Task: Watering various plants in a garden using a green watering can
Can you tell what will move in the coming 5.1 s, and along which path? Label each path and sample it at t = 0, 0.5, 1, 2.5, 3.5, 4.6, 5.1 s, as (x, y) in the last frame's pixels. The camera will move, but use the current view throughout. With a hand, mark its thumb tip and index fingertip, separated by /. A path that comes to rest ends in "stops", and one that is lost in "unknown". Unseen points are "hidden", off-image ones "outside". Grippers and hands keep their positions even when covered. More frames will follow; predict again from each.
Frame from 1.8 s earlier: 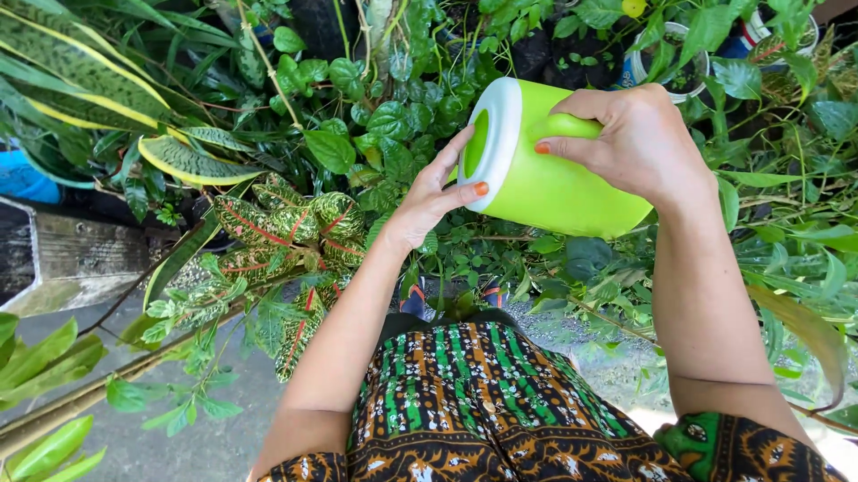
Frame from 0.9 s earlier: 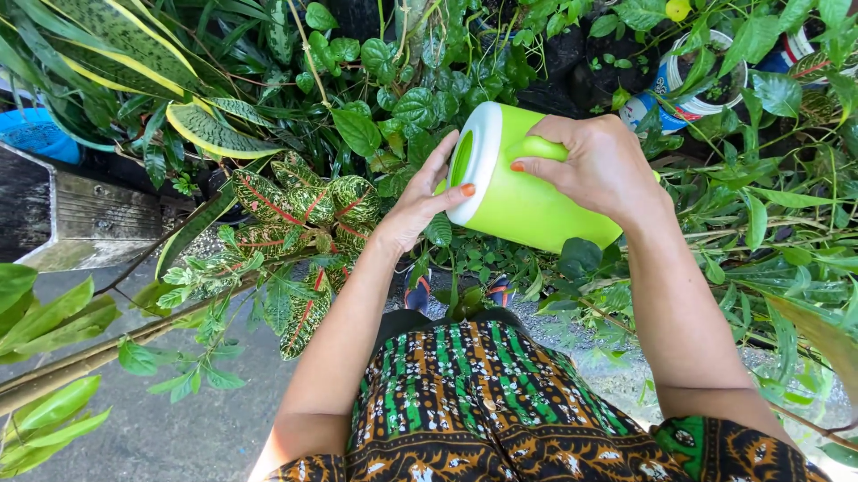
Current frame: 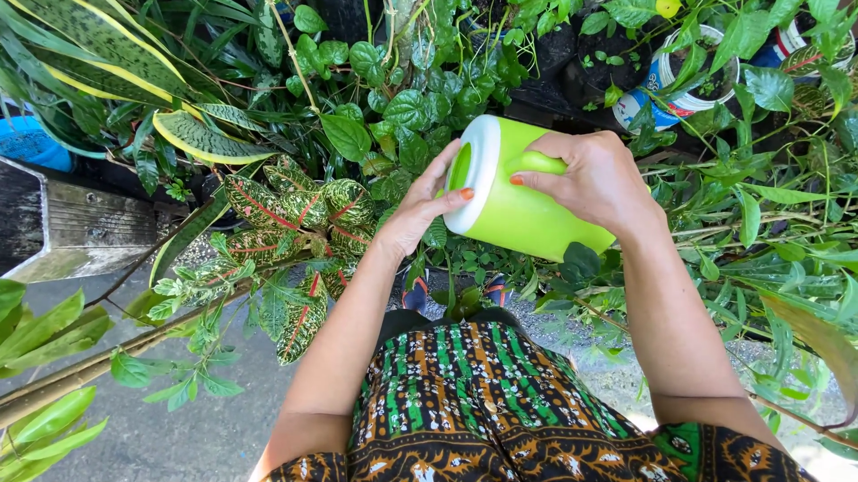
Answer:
green watering can: (528, 187) (536, 191) (524, 213) (589, 247) (627, 209) (553, 285) (552, 242)
left hand: (478, 195)/(460, 141) (485, 186)/(469, 135) (480, 198)/(465, 153) (551, 206)/(550, 183) (547, 177)/(554, 147) (498, 235)/(498, 212) (480, 212)/(488, 166)
right hand: (519, 180)/(521, 166) (532, 177)/(531, 163) (524, 191)/(523, 180) (608, 219)/(614, 210) (637, 247)/(651, 218) (583, 290)/(586, 272) (567, 283)/(581, 260)

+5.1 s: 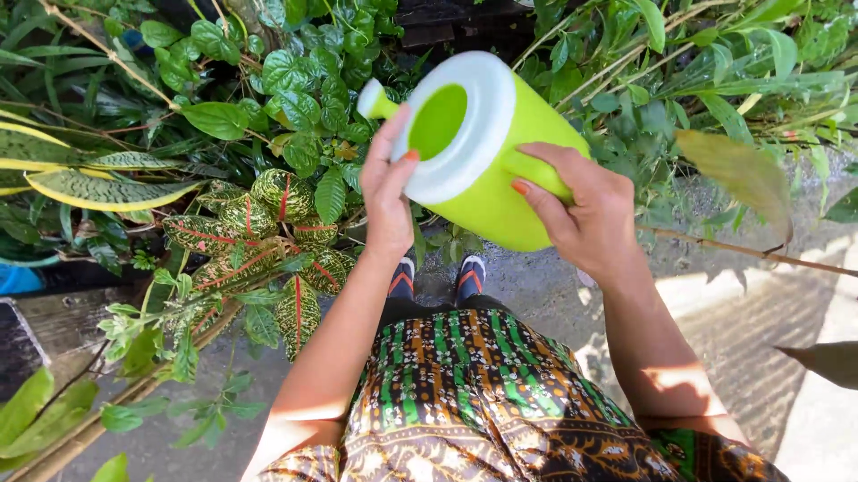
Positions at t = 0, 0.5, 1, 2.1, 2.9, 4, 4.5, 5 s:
green watering can: (493, 150) (494, 228) (524, 245) (533, 242) (463, 229) (401, 211) (343, 197) (348, 193)
left hand: (416, 152)/(407, 106) (442, 184)/(453, 164) (486, 201)/(481, 173) (517, 196)/(502, 171) (423, 197)/(410, 173) (333, 194)/(337, 180) (288, 202)/(283, 180) (295, 200)/(284, 176)
right hand: (520, 181)/(523, 153) (511, 196)/(522, 188) (563, 209)/(572, 207) (573, 216)/(578, 214) (482, 198)/(491, 193) (405, 179)/(409, 166) (358, 171)/(357, 156) (360, 165)/(361, 153)

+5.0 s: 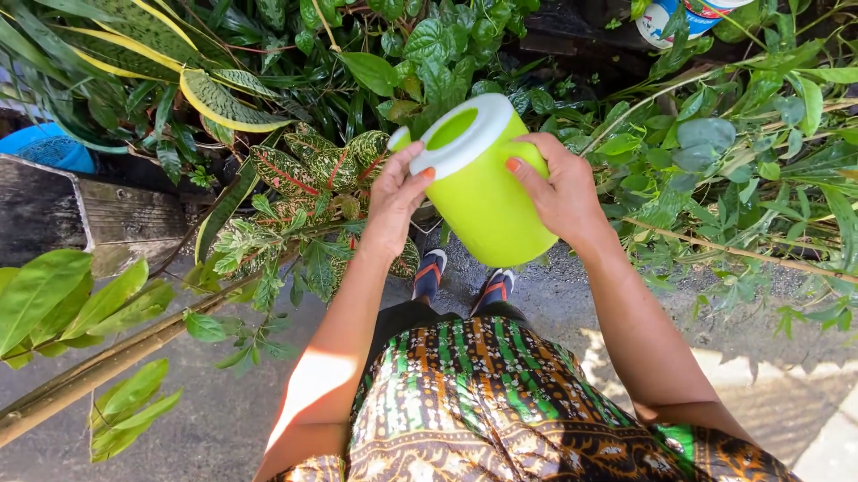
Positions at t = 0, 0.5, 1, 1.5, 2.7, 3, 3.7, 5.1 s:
green watering can: (487, 181) (545, 181) (593, 221) (609, 258) (600, 254) (597, 225) (547, 178) (572, 111)
left hand: (435, 172)/(425, 145) (503, 173)/(490, 138) (551, 204)/(539, 168) (568, 226)/(560, 199) (562, 218)/(555, 194) (564, 189)/(537, 159) (500, 160)/(471, 130) (482, 187)/(442, 117)
right hand: (512, 158)/(514, 146) (586, 167)/(590, 154) (624, 206)/(628, 195) (638, 225)/(639, 222) (630, 224)/(631, 224) (638, 206)/(641, 199) (589, 162)/(592, 146) (512, 124)/(537, 93)

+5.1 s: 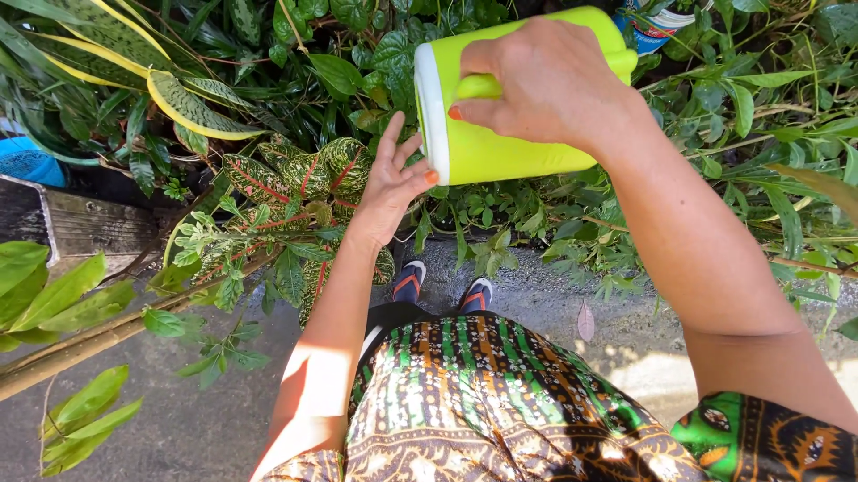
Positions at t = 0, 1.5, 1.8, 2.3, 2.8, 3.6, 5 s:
green watering can: (516, 102) (488, 194) (479, 192) (409, 176) (355, 186) (438, 177) (544, 199)
left hand: (437, 176)/(400, 113) (453, 204)/(418, 169) (449, 206)/(411, 171) (338, 192)/(329, 164) (301, 191)/(301, 167) (396, 152)/(383, 126) (517, 156)/(496, 141)
right hand: (459, 111)/(482, 84) (515, 168)/(522, 186) (503, 177)/(516, 180) (404, 154)/(420, 150) (335, 156)/(355, 155) (464, 151)/(482, 170) (596, 172)/(598, 196)

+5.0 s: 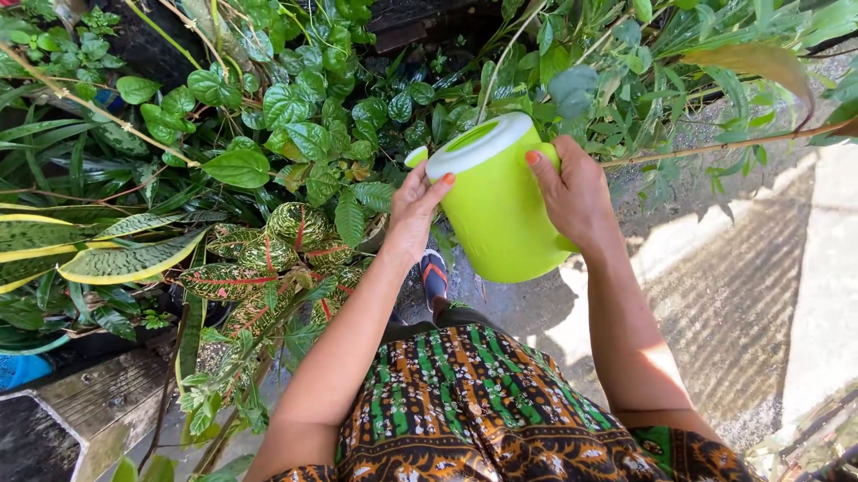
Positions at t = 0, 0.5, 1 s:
green watering can: (501, 198) (538, 170) (560, 166)
left hand: (457, 177)/(429, 160) (498, 146)/(458, 126) (526, 136)/(495, 118)
right hand: (537, 152)/(548, 170) (583, 120)/(594, 141) (609, 109)/(619, 131)

